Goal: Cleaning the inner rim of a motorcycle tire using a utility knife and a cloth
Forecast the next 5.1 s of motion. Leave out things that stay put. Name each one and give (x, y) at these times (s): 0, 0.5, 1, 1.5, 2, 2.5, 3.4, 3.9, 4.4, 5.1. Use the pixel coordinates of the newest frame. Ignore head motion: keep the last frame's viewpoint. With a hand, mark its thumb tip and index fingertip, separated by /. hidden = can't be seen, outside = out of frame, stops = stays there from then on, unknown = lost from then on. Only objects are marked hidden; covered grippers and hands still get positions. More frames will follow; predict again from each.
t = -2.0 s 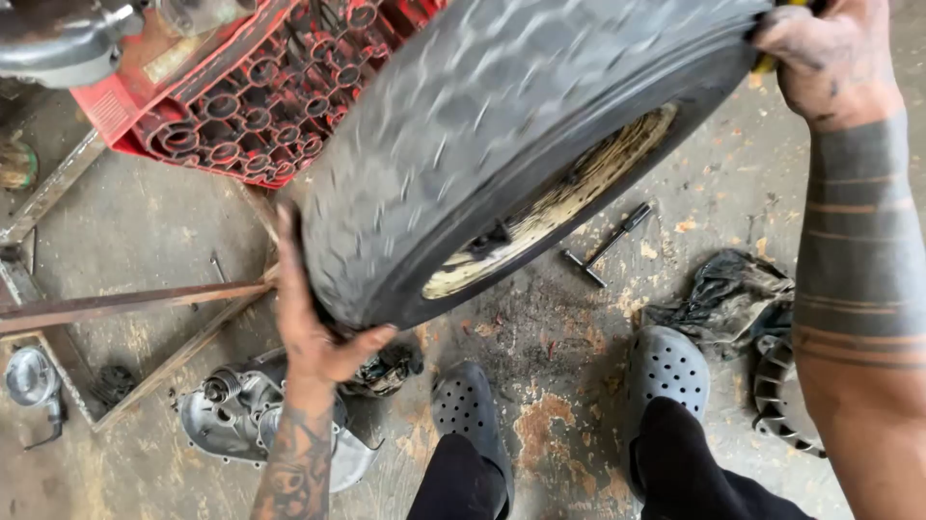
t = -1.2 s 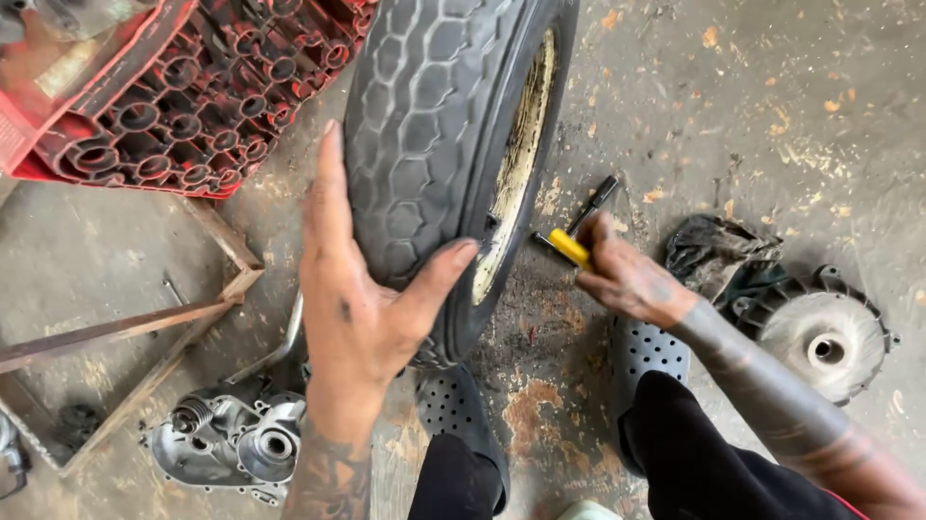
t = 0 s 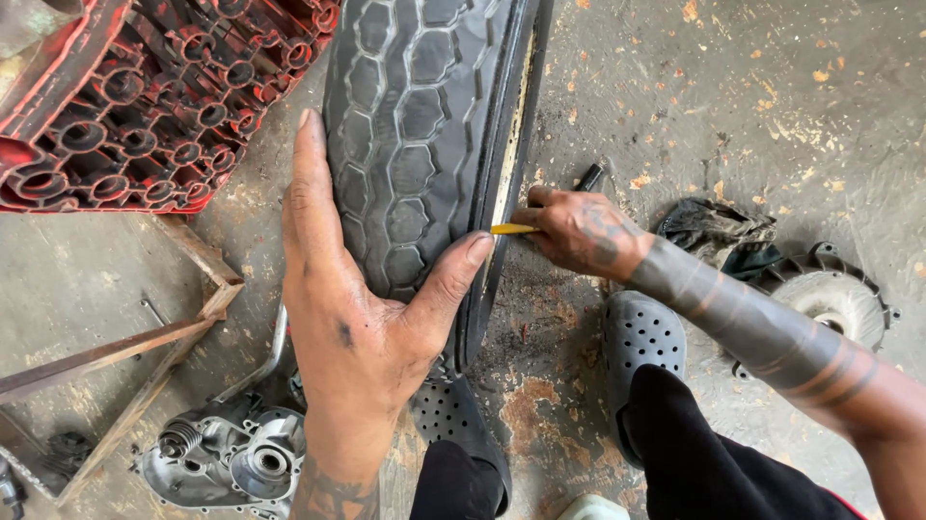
black tire with cream rim: (434, 156) (419, 156) (416, 157) (415, 153) (416, 156) (413, 147) stops
yellow utility knife: (518, 228) (516, 227) (506, 216) (505, 211) (510, 209) (506, 218) (493, 215) (497, 221) (500, 217) (512, 225)
left hand: (486, 243)/(312, 124) (467, 242)/(295, 132) (467, 239)/(291, 129) (463, 238)/(289, 125) (464, 240)/(287, 126) (449, 239)/(272, 115) (444, 242)/(273, 118) (446, 245)/(271, 125) (447, 243)/(270, 120) (440, 240)/(269, 120)
right hand: (528, 230)/(515, 221) (520, 229)/(516, 219) (516, 210)/(525, 208) (522, 212)/(523, 204) (520, 213)/(520, 203) (510, 214)/(510, 211) (512, 214)/(508, 218) (500, 213)/(520, 226) (505, 207)/(522, 220) (521, 223)/(518, 226)

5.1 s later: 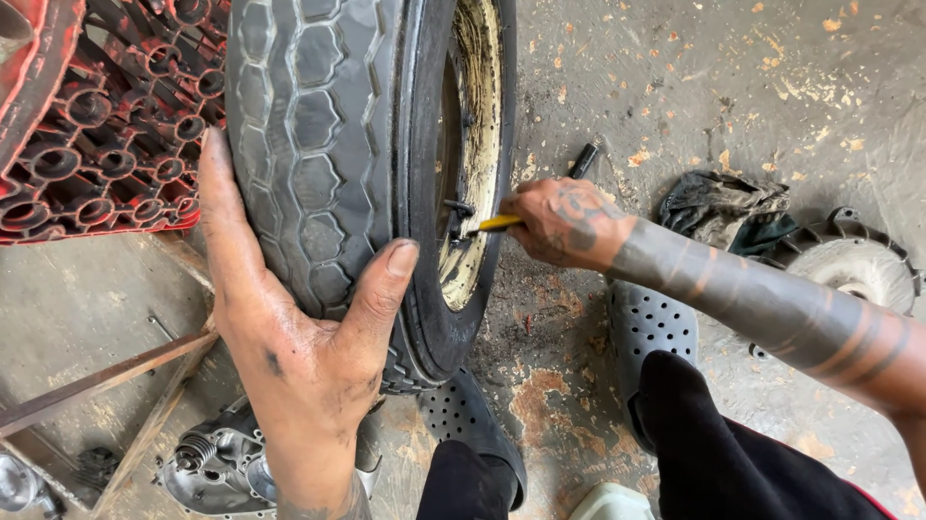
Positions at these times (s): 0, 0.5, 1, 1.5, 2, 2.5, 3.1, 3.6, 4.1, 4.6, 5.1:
black tire with cream rim: (370, 159) (370, 157) (366, 158) (361, 160) (360, 164) (357, 160) (358, 161) (359, 165) (357, 169) stops
yellow utility knife: (503, 221) (499, 237) (499, 213) (493, 244) (499, 219) (488, 240) (500, 246) stops
left hand: (408, 251)/(218, 146) (409, 251)/(211, 146) (405, 253)/(209, 145) (392, 259)/(198, 152) (391, 257)/(198, 150) (387, 251)/(192, 146) (391, 259)/(193, 150) (394, 266)/(198, 155) (386, 261)/(193, 154) (380, 263)/(185, 154) (391, 270)/(190, 157)
right hand: (512, 218)/(509, 221) (515, 244)/(503, 238) (506, 209)/(510, 220) (504, 252)/(493, 249) (506, 217)/(502, 217) (498, 240)/(483, 229) (517, 254)/(481, 238) (504, 246)/(488, 238) (504, 244)/(490, 232) (509, 244)/(485, 227) (502, 250)/(479, 240)

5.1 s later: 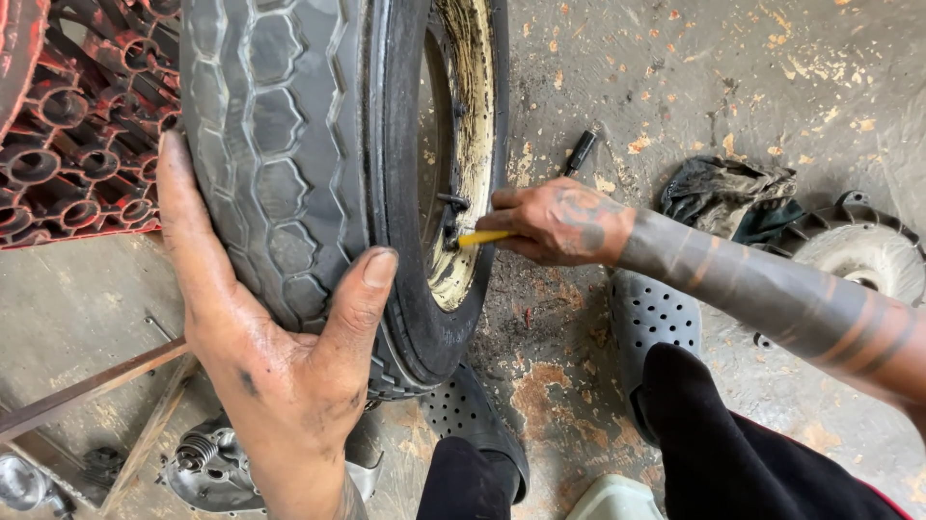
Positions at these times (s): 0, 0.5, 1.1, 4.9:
black tire with cream rim: (344, 162) (345, 162) (343, 162) (330, 179)
yellow utility knife: (491, 235) (495, 237) (471, 217) (843, 139)
left hand: (384, 259)/(177, 146) (378, 260)/(178, 150) (376, 253)/(174, 143) (255, 276)/(266, 259)
right hand: (498, 241)/(475, 232) (509, 242)/(481, 230) (498, 204)/(488, 207) (854, 144)/(849, 134)

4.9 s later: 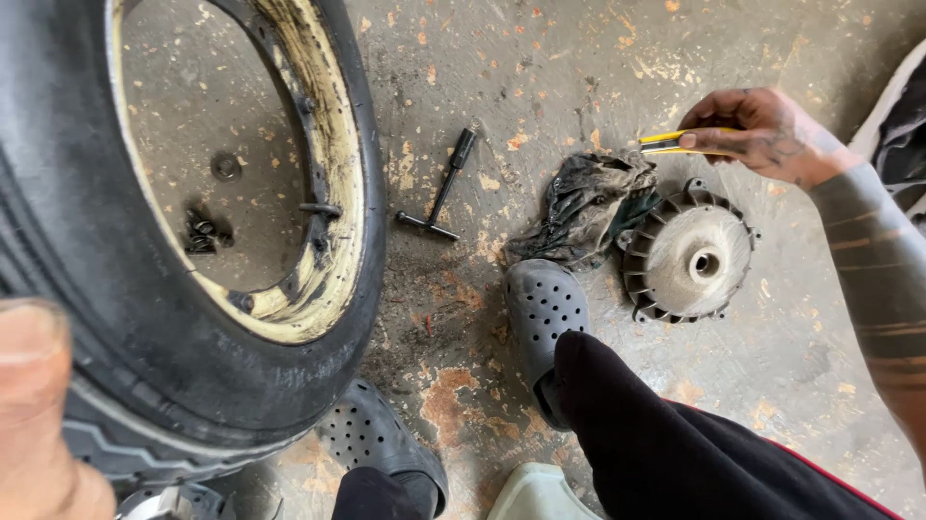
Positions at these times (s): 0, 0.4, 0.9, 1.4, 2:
black tire with cream rim: (166, 202) (104, 234) (66, 280) (90, 263) (94, 254)
yellow utility knife: (680, 142) (491, 211) (396, 222) (395, 232) (398, 237)
left hand: (56, 338)/(79, 312) (128, 327)/outside (51, 360)/outside (35, 341)/outside (21, 338)/outside
right hand: (688, 146)/(684, 138) (505, 220)/(482, 193) (412, 230)/(391, 209) (411, 231)/(392, 225) (415, 246)/(391, 225)

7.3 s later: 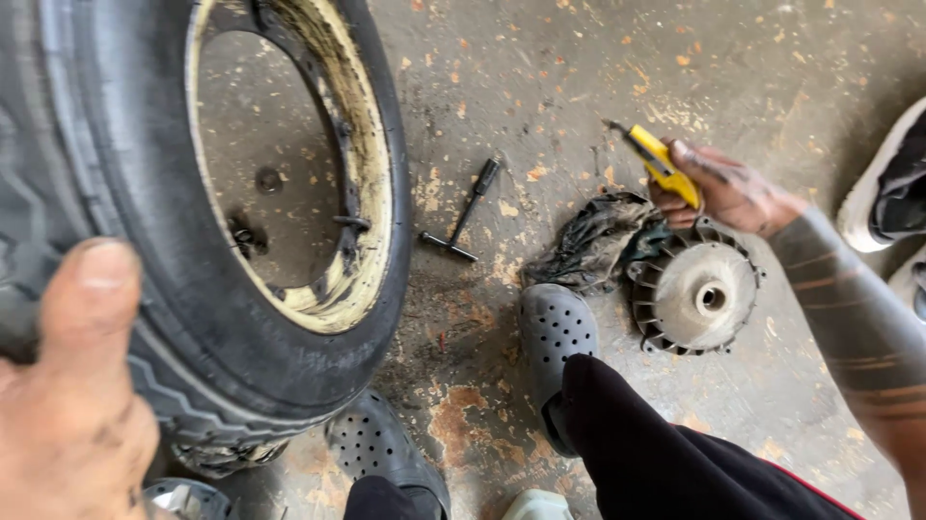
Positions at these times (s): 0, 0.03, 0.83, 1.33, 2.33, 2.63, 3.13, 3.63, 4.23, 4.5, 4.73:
black tire with cream rim: (195, 195) (195, 196) (120, 253) (118, 256) (141, 248) (144, 246) (138, 252) (128, 259) stops
yellow utility knife: (660, 163) (650, 170) (404, 247) (361, 249) (383, 243) (388, 245) (399, 240) (385, 246) (391, 250) (389, 248) (384, 241)
left hand: (88, 270)/(59, 402) (96, 269)/(35, 352) (152, 313)/outside (190, 298)/outside (210, 304)/outside (196, 307)/outside (185, 315)/outside (185, 314)/outside stops
right hand: (674, 147)/(660, 181) (665, 151)/(650, 187) (421, 251)/(410, 233) (404, 261)/(381, 251) (396, 241)/(393, 242) (401, 249)/(399, 249) (412, 248)/(403, 238) (400, 242)/(398, 241) (403, 255)/(402, 250) (404, 251)/(397, 243) (406, 238)/(398, 237)

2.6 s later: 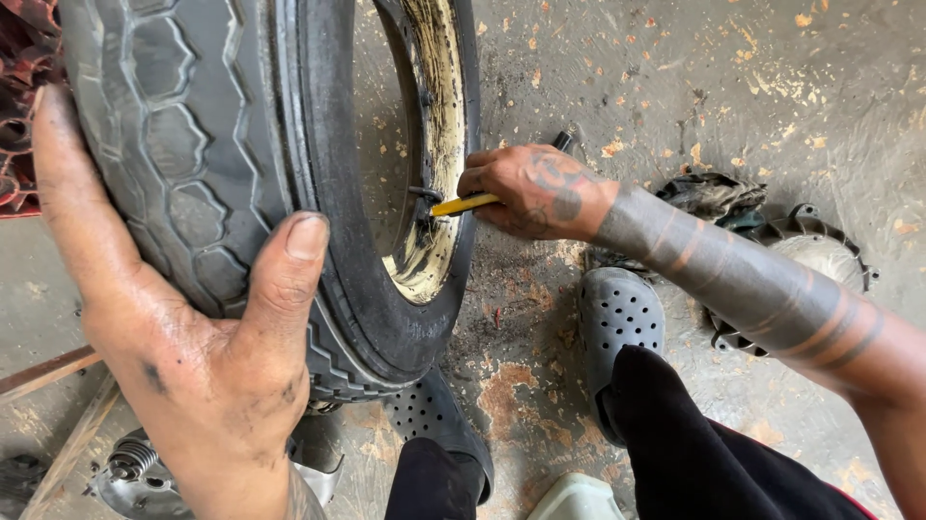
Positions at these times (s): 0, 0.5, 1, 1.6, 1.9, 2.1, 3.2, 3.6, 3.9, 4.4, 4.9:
black tire with cream rim: (278, 156) (273, 161) (266, 165) (266, 167) (262, 166) (264, 167) stops
left hand: (314, 222)/(56, 103) (305, 228)/(45, 105) (305, 226)/(41, 98) (301, 228)/(42, 105) (303, 223)/(39, 105) (299, 224)/(40, 101) (296, 224)/(31, 101) (295, 228)/(33, 104) (293, 231)/(35, 110) (293, 225)/(39, 111) (300, 230)/(53, 110)

